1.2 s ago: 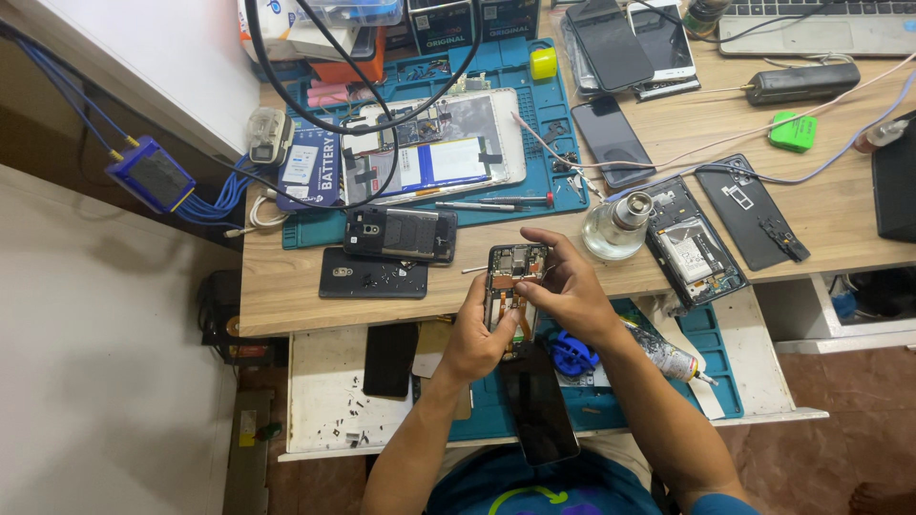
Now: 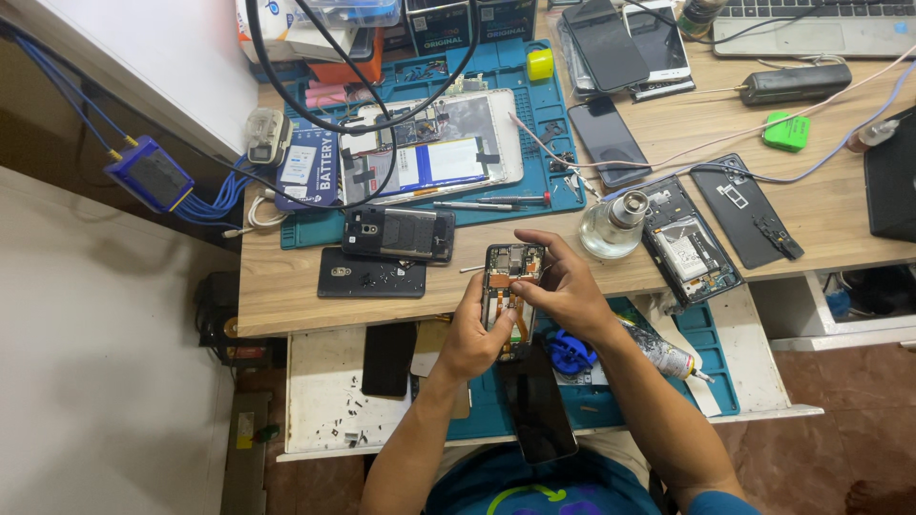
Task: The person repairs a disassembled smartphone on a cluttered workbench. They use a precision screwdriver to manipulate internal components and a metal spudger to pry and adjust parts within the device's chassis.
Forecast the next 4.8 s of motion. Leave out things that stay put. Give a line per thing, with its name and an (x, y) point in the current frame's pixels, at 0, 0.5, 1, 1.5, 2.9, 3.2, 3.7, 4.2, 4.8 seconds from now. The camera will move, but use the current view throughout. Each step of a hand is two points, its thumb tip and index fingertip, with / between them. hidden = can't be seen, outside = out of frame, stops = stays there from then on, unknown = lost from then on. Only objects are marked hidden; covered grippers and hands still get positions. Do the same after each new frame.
right hand: (512, 289)/(519, 232) (515, 286)/(519, 229) (517, 286)/(519, 229) (513, 287)/(519, 232) (519, 280)/(512, 226) (514, 289)/(514, 235) (515, 288)/(514, 234) (531, 276)/(528, 218) (519, 291)/(515, 235)

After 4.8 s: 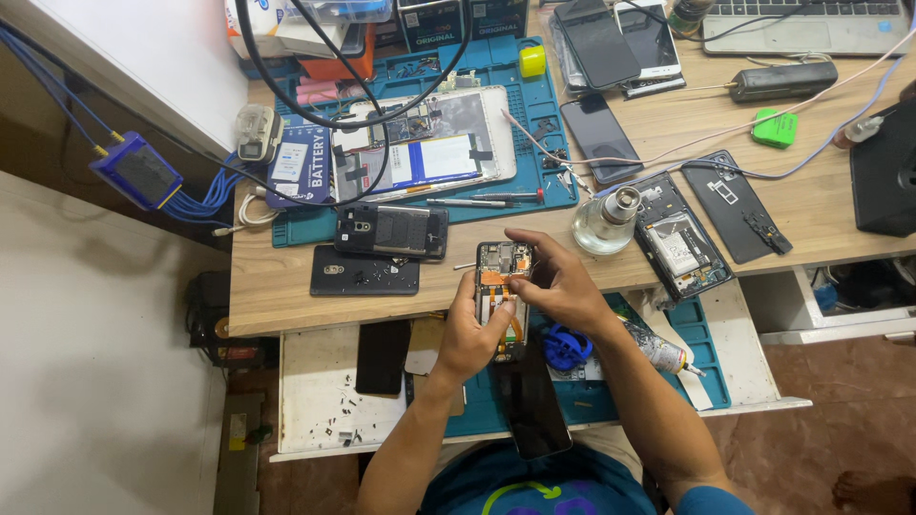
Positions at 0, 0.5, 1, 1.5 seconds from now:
opened smartphone with orange flex cables: (504, 300) (506, 302) (442, 270) (440, 271)
left hand: (512, 308)/(509, 279) (515, 309)/(512, 281) (447, 284)/(413, 245) (459, 286)/(409, 245)
right hand: (514, 287)/(508, 231) (512, 283)/(509, 226) (503, 294)/(491, 251) (487, 311)/(481, 247)

